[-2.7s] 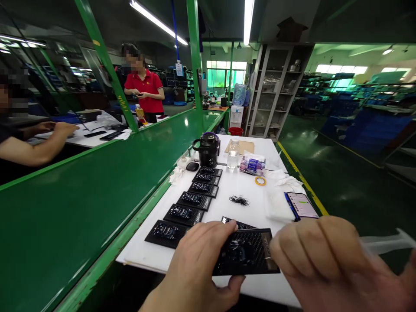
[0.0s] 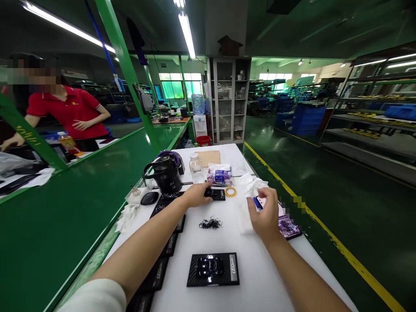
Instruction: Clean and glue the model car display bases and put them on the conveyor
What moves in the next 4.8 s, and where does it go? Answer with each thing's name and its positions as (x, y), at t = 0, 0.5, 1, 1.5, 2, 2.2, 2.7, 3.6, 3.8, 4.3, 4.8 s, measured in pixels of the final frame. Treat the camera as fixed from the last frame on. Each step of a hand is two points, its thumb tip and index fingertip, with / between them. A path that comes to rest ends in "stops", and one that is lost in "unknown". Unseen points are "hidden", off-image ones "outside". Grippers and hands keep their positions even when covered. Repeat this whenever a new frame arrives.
tiny black model part: hidden hidden hidden hidden hidden hidden (196, 295) (203, 308) (200, 311) outside outside
left hand: (214, 196)/(213, 187) (188, 263)/(197, 244) unknown
right hand: (244, 200)/(244, 194) (226, 221)/(224, 225) (221, 230)/(222, 224) (230, 225)/(227, 229) (225, 231)/(225, 237) (216, 266)/(214, 279) (205, 301)/(200, 303) (211, 308)/outside (207, 311)/outside outside outside

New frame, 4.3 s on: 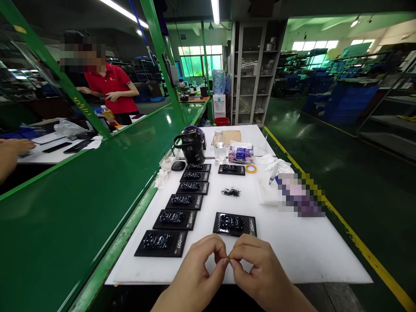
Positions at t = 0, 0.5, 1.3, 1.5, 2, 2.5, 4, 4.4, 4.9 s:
black display base with model car: (235, 224) (235, 224) (226, 236) stops
tiny black model part: (228, 258) (239, 268) hidden hidden hidden hidden hidden hidden hidden
left hand: (225, 255)/(223, 264) (236, 269)/(237, 276) (218, 231)/(222, 232) (221, 235)/(226, 236) (222, 234)/(227, 235) (220, 231)/(217, 220) (221, 242)/(230, 237) (221, 243)/(231, 238) (221, 228)/(223, 220)
right hand: (236, 260)/(229, 270) (250, 273)/(244, 283) (239, 256)/(233, 228) (238, 258)/(231, 236) (238, 258)/(228, 238) (237, 256)/(226, 236) (237, 258)/(228, 241) (237, 258)/(229, 242) (238, 257)/(227, 237)

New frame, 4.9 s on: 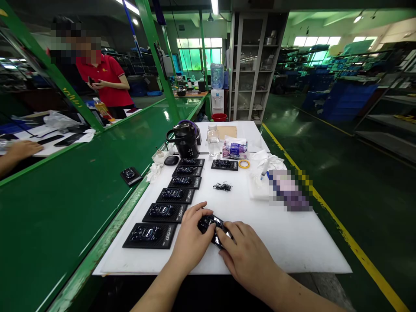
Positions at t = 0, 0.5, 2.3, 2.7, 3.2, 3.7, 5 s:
black display base with model car: (214, 228) (214, 227) outside outside hidden hidden hidden
black display base with model car: (131, 176) (131, 176) (110, 197) (106, 197) (230, 191) (226, 183) (231, 195)
clear plastic glue syringe: (264, 171) (264, 171) hidden (257, 170) (270, 154) (271, 172) (253, 180)
left hand: (210, 222)/(213, 214) (210, 223)/(210, 207) (115, 203)/(130, 183) (107, 197)/(96, 188) (234, 214)/(234, 184) (232, 210)/(232, 183) (232, 214)/(230, 189)
right hand: (225, 250)/(216, 230) (225, 250)/(216, 231) (253, 168)/(252, 167) (251, 169)/(253, 171) (299, 147)/(267, 157) (284, 158)/(271, 185) (259, 171)/(253, 195)

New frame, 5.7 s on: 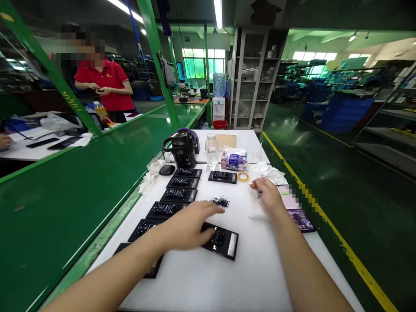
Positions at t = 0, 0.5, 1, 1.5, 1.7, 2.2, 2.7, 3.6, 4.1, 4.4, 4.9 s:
tiny black model part: hidden hidden (217, 193) (211, 215) (212, 216) (206, 225) (215, 220) hidden hidden hidden hidden
left hand: (214, 228)/(226, 211) (228, 194)/(223, 192) (217, 194)/(218, 196) (212, 211)/(214, 210) (211, 218)/(213, 215) (201, 225)/(202, 233) (212, 215)/(213, 228) (213, 242)/(219, 242) (208, 243)/(214, 243) (206, 241)/(208, 236) (207, 239)/(207, 224)
right hand: (254, 176)/(253, 182) (250, 181)/(250, 179) (246, 190)/(247, 185) (211, 217)/(210, 219) (211, 218)/(211, 224) (210, 227)/(207, 233) (215, 223)/(217, 228) (230, 268)/(222, 242) (229, 268)/(217, 245) stops

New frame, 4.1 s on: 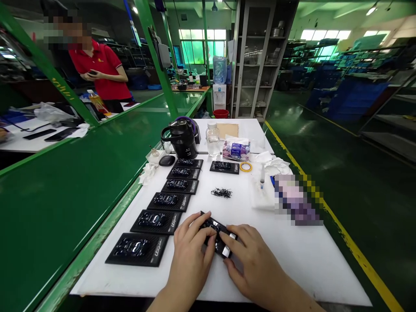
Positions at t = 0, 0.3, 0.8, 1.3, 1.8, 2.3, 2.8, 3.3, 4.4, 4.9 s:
black display base with model car: (218, 235) (217, 235) (213, 235) (213, 238) (211, 242) (208, 250) (207, 252) (204, 253) (193, 279) outside
left hand: (210, 234)/(215, 234) (208, 232)/(210, 227) (209, 230)/(208, 215) (210, 230)/(208, 212) (212, 231)/(212, 211) (207, 245)/(220, 240) (209, 239)/(218, 232) (211, 230)/(212, 214) (207, 251)/(227, 220) unknown
right hand: (232, 258)/(219, 236) (230, 258)/(216, 235) (231, 257)/(216, 236) (231, 258)/(217, 237) (232, 258)/(217, 237) (227, 259)/(217, 238) (226, 260)/(218, 240) (229, 262)/(218, 238) (238, 261)/(226, 235) (240, 246)/(233, 240)

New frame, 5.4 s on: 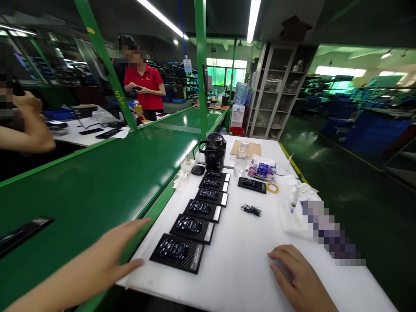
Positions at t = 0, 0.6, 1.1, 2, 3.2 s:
black display base with model car: (176, 252) (187, 264) (177, 253) (193, 249) hidden
left hand: (144, 260)/(153, 225) (166, 276)/(172, 241) (159, 259)/(165, 227) (249, 185)/(249, 176) unknown
right hand: (275, 264)/(269, 259) (276, 270)/(272, 263) (275, 226)/(268, 223) (262, 206)/(258, 209) (280, 204)/(276, 202)

